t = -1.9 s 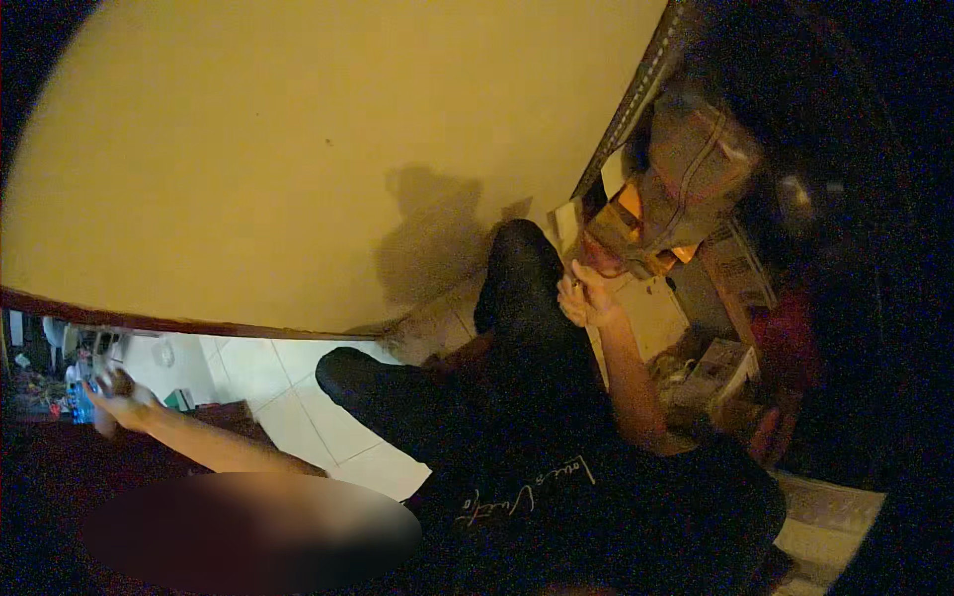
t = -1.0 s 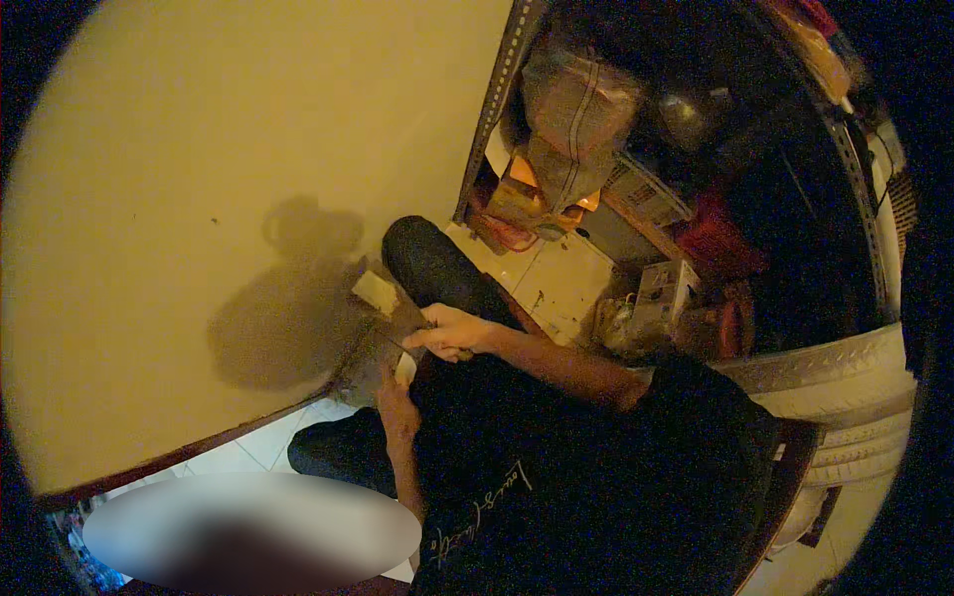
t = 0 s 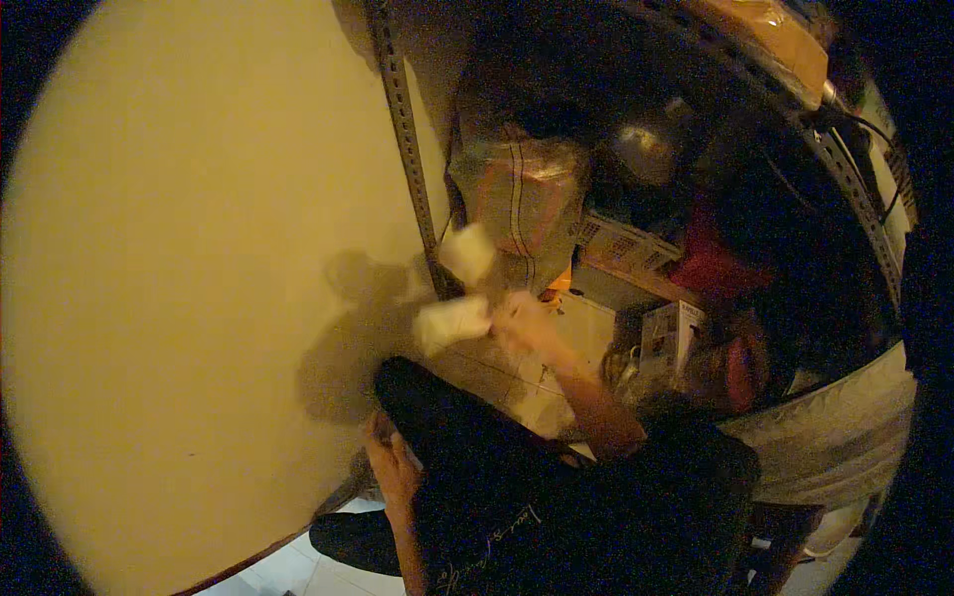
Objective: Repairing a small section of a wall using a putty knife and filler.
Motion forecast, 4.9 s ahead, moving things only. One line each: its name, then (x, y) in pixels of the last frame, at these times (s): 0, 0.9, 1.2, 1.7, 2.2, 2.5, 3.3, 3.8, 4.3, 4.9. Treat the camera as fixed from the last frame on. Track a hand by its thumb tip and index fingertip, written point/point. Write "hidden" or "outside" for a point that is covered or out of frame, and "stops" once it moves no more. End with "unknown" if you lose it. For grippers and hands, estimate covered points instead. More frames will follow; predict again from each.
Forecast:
wide putty knife with wooden handle: (477, 267) (461, 287) (390, 433) (353, 460) (370, 450) (369, 454) (357, 426) (365, 421) (374, 428) (367, 433)
left hand: (399, 434)/(378, 416) (352, 503)/(344, 495) (349, 495)/(341, 485) (353, 485)/(353, 481) (365, 469)/(362, 465) (360, 473)/(350, 470) (354, 441)/(351, 438) (354, 438)/(358, 442) (370, 446)/(366, 443) (366, 451)/(364, 446)
right hand: (487, 314)/(498, 326) (474, 327)/(478, 327) (410, 447)/(428, 459) (369, 467)/(394, 477) (391, 465)/(381, 458) (378, 474)/(373, 466) (354, 434)/(359, 428) (369, 425)/(379, 431) (372, 434)/(383, 441) (363, 438)/(374, 436)

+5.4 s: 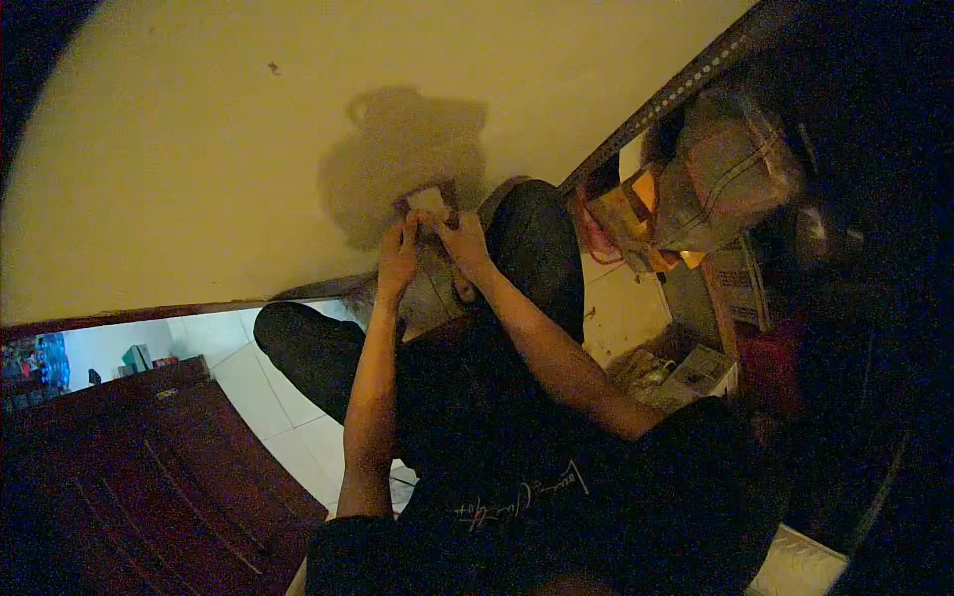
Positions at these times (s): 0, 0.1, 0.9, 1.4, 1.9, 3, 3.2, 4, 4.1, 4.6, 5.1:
wide putty knife with wooden handle: (432, 215) (445, 217) (436, 210) (446, 206) (436, 207) (448, 199) (444, 200) (429, 198) stops
left hand: (415, 237)/(411, 215) (424, 234)/(421, 214) (427, 218)/(420, 205) (419, 210)/(419, 206) (412, 206)/(415, 202) (422, 206)/(421, 204) (418, 205)/(420, 202) (408, 211)/(407, 204) (411, 211)/(407, 204) (408, 208)/(408, 205) (411, 203)/(414, 207)
right hand: (427, 222)/(443, 223) (439, 222)/(456, 232) (433, 207)/(436, 214) (429, 209)/(448, 199) (423, 204)/(441, 201) (436, 206)/(452, 199) (429, 207)/(446, 200) (420, 212)/(425, 215) (425, 200)/(432, 206) (421, 202)/(433, 200) (423, 205)/(445, 189)

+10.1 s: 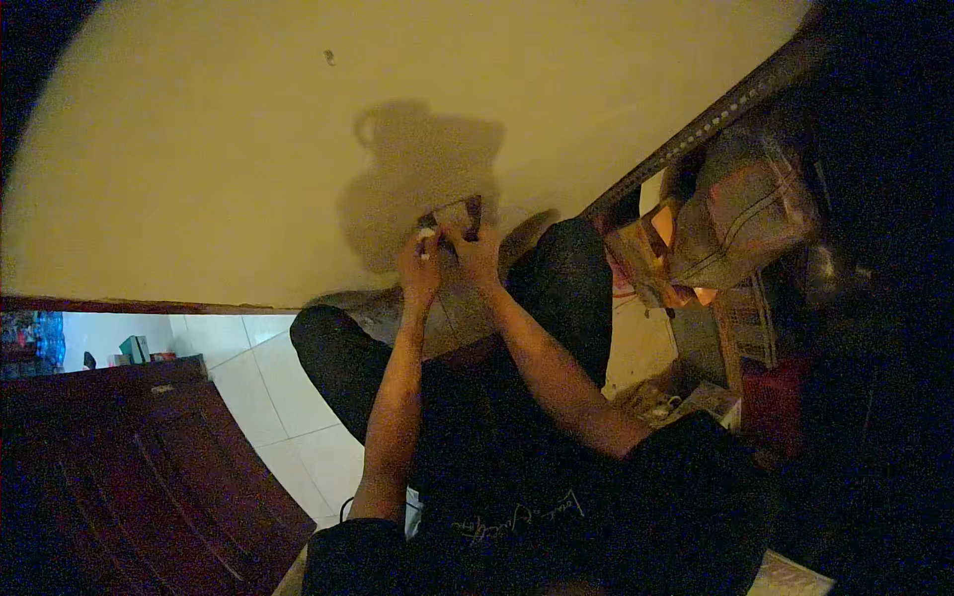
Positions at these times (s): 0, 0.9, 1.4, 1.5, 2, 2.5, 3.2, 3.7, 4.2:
wide putty knife with wooden handle: (453, 222) (454, 230) (450, 226) (450, 227) (444, 227) (452, 226) (436, 235) stops
left hand: (430, 237)/(425, 229) (436, 241)/(436, 237) (429, 239)/(428, 235) (431, 240)/(432, 236) (429, 241)/(424, 234) (425, 242)/(422, 236) (418, 244)/(416, 242) (416, 251)/(407, 244) (417, 244)/(419, 243)
right hand: (443, 223)/(457, 220) (452, 220)/(465, 228) (440, 231)/(454, 241) (441, 229)/(454, 239) (443, 228)/(460, 225) (445, 245)/(450, 230) (433, 244)/(434, 239) (434, 256)/(428, 242) (428, 245)/(430, 238)

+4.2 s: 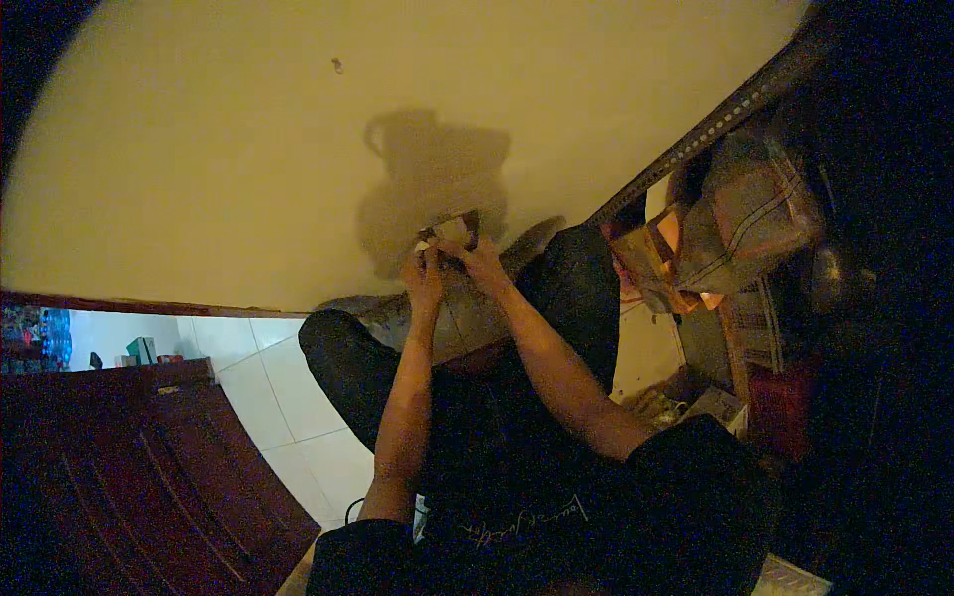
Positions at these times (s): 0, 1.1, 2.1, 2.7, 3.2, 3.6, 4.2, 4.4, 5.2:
wide putty knife with wooden handle: (453, 235) (473, 233) (466, 234) (467, 234) (463, 233) (469, 227) (464, 228) (478, 224) (471, 224)
right hand: (449, 244)/(451, 238) (460, 247)/(466, 233) (474, 258)/(452, 243) (456, 240)/(455, 232) (455, 244)/(459, 240) (457, 238)/(457, 230) (453, 239)/(456, 229) (459, 238)/(467, 231) (457, 236)/(468, 225)

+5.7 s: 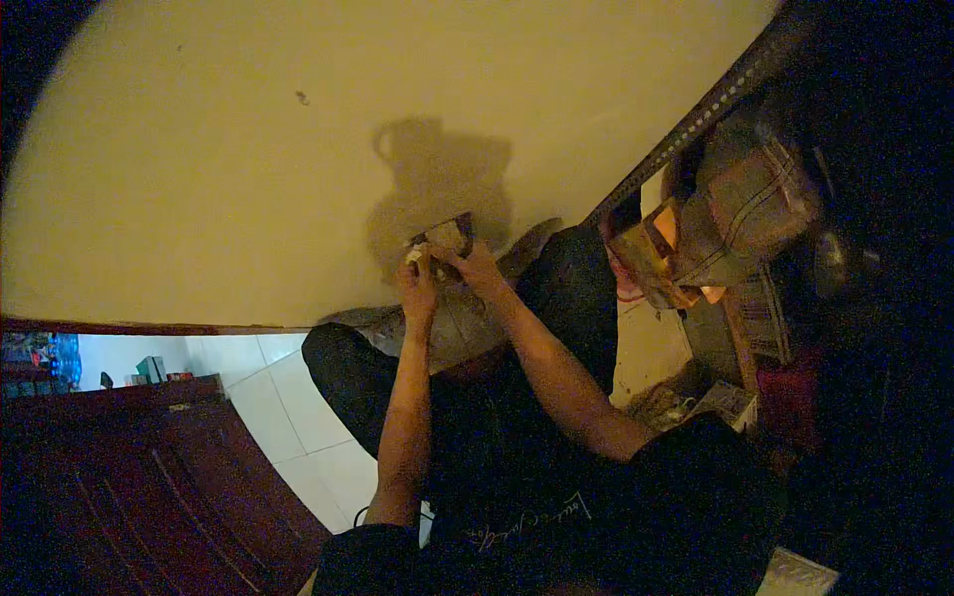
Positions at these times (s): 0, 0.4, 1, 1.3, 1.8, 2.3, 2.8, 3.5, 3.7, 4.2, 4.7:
wide putty knife with wooden handle: (446, 240) (445, 240) (452, 236) (459, 231) (451, 231) (451, 235) (446, 232) (450, 220) (448, 240) (449, 229) (445, 227)
left hand: (427, 252)/(428, 253) (427, 252)/(426, 261) (427, 254)/(426, 246) (425, 250)/(425, 254) (425, 251)/(420, 250) (430, 245)/(429, 252) (427, 245)/(423, 242) (419, 236)/(418, 236) (424, 259)/(423, 249) (414, 259)/(419, 237) (421, 249)/(414, 234)

